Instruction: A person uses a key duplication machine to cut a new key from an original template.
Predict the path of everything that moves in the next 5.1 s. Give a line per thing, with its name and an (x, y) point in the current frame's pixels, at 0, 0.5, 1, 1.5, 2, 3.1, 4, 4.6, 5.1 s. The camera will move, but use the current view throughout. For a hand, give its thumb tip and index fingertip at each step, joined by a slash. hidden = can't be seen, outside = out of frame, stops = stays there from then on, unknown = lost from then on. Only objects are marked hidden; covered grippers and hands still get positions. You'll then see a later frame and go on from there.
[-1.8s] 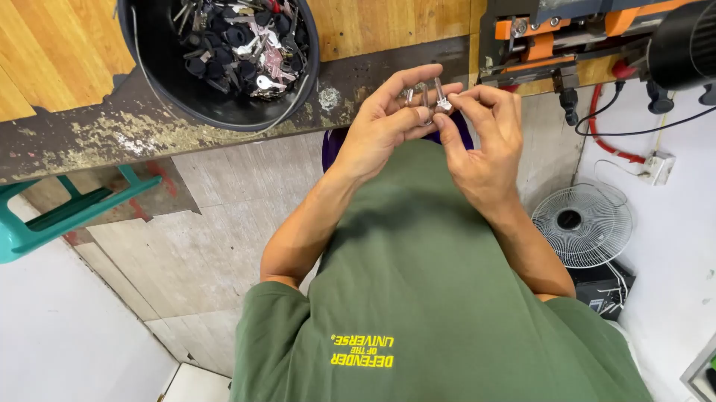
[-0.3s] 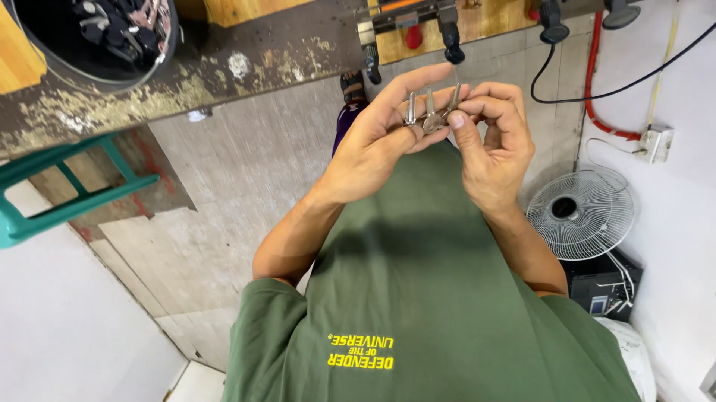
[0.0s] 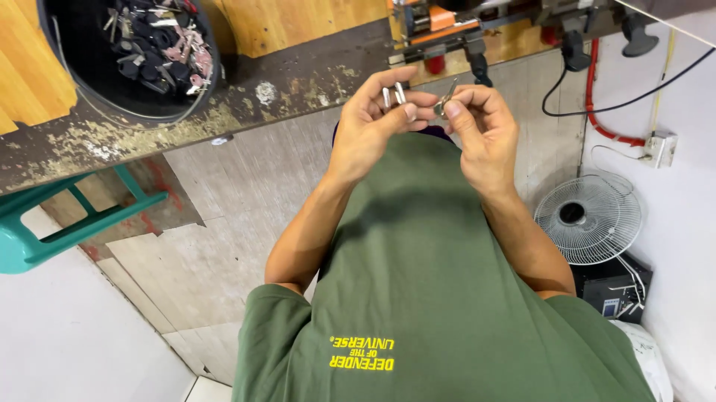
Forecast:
dull metal original key: (444, 103) (408, 78) (400, 63) hidden hidden (384, 67) (384, 64) (386, 65) hidden
silver key blank: (401, 96) (357, 56) (329, 31) stops
silver key blank: (387, 100) (359, 78) (342, 64) stops
left hand: (414, 109)/(415, 74) (351, 59)/(347, 50) (387, 72)/(395, 55) (381, 65)/(386, 58) (375, 73)/(385, 62) (371, 75)/(386, 61) (368, 74)/(390, 52) (370, 76)/(388, 55) (398, 50)/(391, 52)
right hand: (451, 104)/(453, 104) (403, 85)/(410, 78) (390, 67)/(395, 63) (398, 98)/(413, 108) (404, 95)/(407, 112) (404, 100)/(422, 96) (397, 92)/(396, 119) (404, 91)/(394, 116) (386, 98)/(400, 112)

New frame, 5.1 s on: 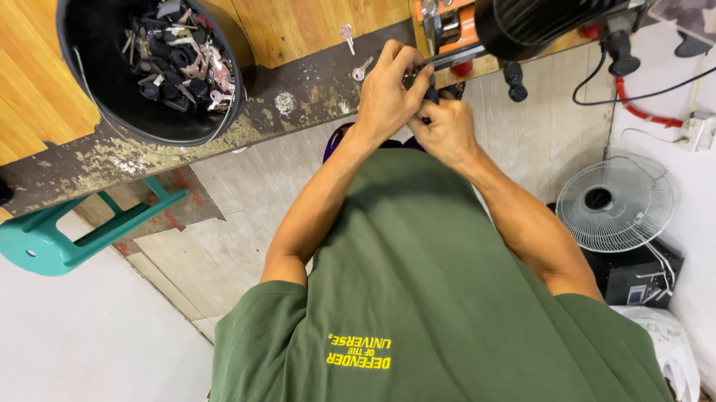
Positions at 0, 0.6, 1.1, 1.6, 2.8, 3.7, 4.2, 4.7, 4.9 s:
left hand: (427, 68)/(419, 69) (436, 69)/(432, 72) (411, 44)/(415, 52) (348, 46)/(355, 30) (504, 45)/(523, 43) (505, 46)/(520, 54) (501, 44)/(511, 56) (494, 56)/(502, 64) (495, 49)/(504, 54)
right hand: (412, 110)/(427, 125) (424, 122)/(427, 124) (414, 120)/(427, 123) (414, 109)/(439, 122) (517, 92)/(538, 104) (509, 100)/(539, 79) (531, 79)/(502, 109) (533, 81)/(509, 110) (515, 87)/(516, 108)

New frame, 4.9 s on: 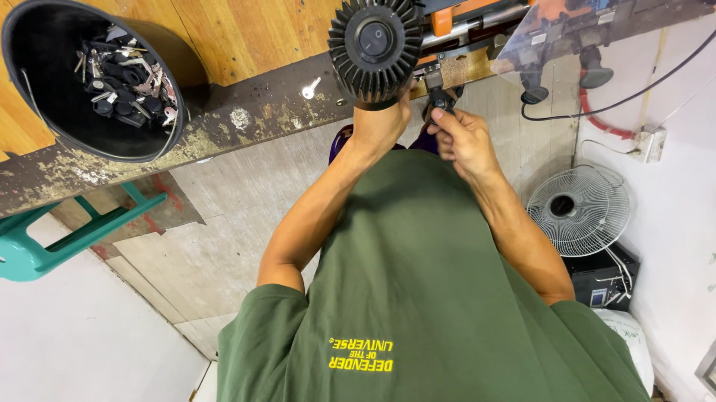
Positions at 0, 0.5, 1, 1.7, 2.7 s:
clear plastic safety shield: (582, 45) (582, 45) (582, 45) (582, 45) (598, 60)
left hand: (406, 78)/(414, 82) (414, 75)/(413, 79) (405, 77)/(410, 70) (421, 88)/(430, 81) (500, 152)/(509, 159)
right hand: (434, 111)/(437, 129) (446, 103)/(432, 122) (418, 111)/(433, 129) (419, 109)/(435, 128) (413, 120)/(435, 129)

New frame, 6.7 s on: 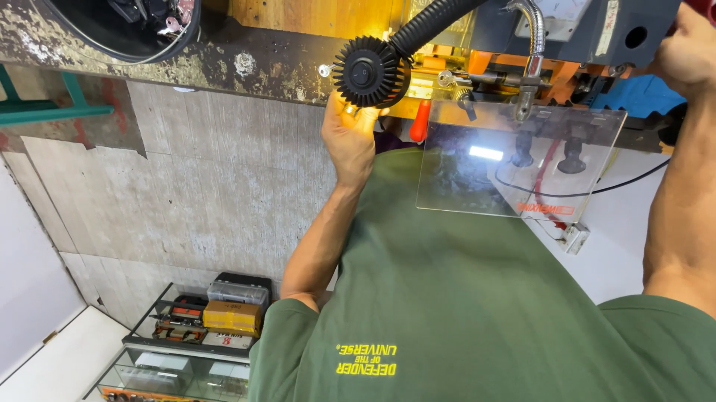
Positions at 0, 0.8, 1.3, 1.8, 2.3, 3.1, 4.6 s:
left hand: (379, 99)/(364, 90) (397, 92)/(361, 69) (404, 85)/(365, 67) (406, 94)/(366, 67) (397, 91)/(359, 67) (396, 91)/(360, 67) (387, 98)/(345, 75)

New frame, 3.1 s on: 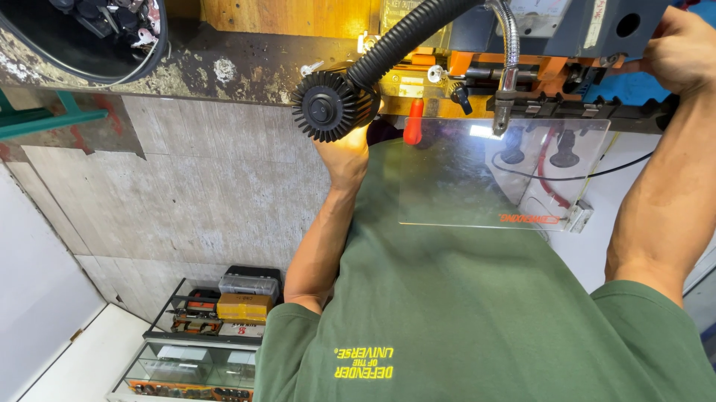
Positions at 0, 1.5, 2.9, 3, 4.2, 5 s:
black gooseneck lamp: (333, 105) (333, 105) (333, 105) (333, 105) hidden (338, 34)
left hand: (379, 99)/(339, 77) (372, 104)/(326, 83) (365, 105)/(334, 91) (366, 106)/(351, 103) (365, 108)/(345, 100) (380, 96)/(343, 86)
right hand: (610, 49)/(604, 28) (622, 41)/(609, 26) (551, 87)/(566, 59) (398, 149)/(403, 65) unknown

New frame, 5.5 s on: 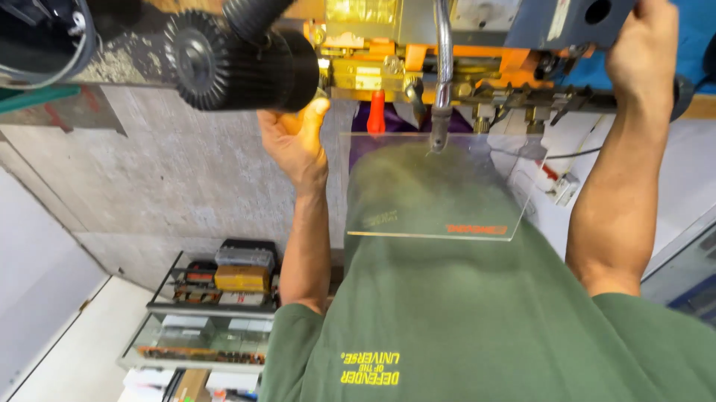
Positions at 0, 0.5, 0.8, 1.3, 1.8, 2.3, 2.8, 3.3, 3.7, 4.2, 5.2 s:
clear plastic safety shield: (439, 185) (443, 187) (472, 159) (449, 168) (456, 178) stops
left hand: (324, 99)/(281, 83) (328, 98)/(284, 75) (326, 96)/(297, 75) (325, 94)/(284, 67) (324, 96)/(293, 100) (324, 96)/(294, 101) (322, 95)/(293, 93) (324, 96)/(290, 83) (321, 95)/(290, 94) (318, 94)/(287, 89) (315, 96)/(284, 103)
right hand: outside/(597, 3) (472, 248)/(454, 193) (544, 222)/(507, 156) (533, 253)/(474, 168) (637, 16)/outside (593, 20)/outside (603, 9)/outside (612, 19)/outside (609, 12)/outside (613, 14)/outside (622, 5)/(594, 10)

